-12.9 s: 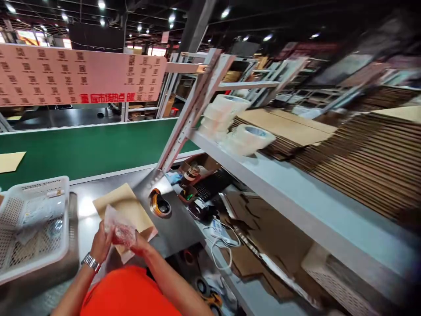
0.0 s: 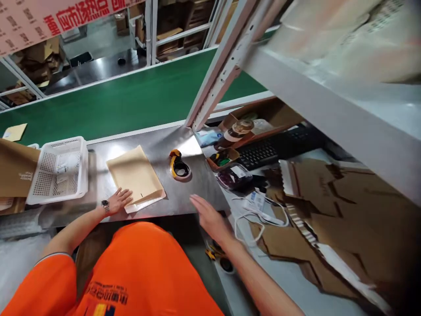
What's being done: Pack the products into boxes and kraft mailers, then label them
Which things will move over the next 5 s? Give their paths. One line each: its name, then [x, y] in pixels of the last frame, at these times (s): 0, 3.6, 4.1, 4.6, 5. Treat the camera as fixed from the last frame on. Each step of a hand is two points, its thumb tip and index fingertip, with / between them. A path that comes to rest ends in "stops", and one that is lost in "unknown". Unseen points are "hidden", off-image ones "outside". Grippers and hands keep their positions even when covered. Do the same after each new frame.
kraft padded mailer: [135, 178] [129, 173] [133, 173] [127, 173] [124, 170]
white shipping label: [67, 165] [67, 165] [67, 165] [92, 165] [119, 166]
left hand: [124, 204]/[133, 200] [101, 187]/[103, 190] unknown

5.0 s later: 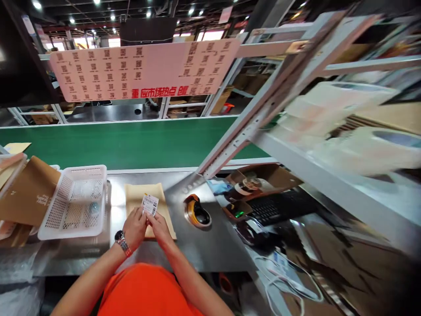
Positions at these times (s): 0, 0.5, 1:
white shipping label: [150, 205] [152, 215] [155, 215]
left hand: [148, 223]/[151, 217] [160, 227]/[157, 230] [164, 227]/[160, 229]
right hand: [146, 211]/[142, 212] [164, 228]/[160, 233] [167, 233]/[163, 236]

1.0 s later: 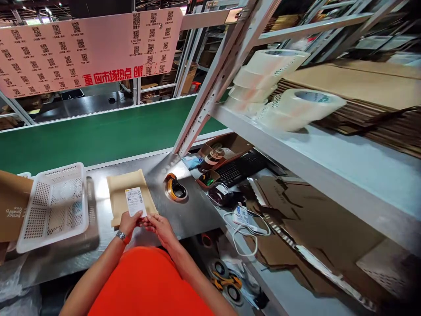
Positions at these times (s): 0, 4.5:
white shipping label: [135, 201] [134, 210]
left hand: [144, 210]/[142, 213] [114, 204]/[120, 207]
right hand: [146, 215]/[144, 219] [147, 208]/[142, 210]

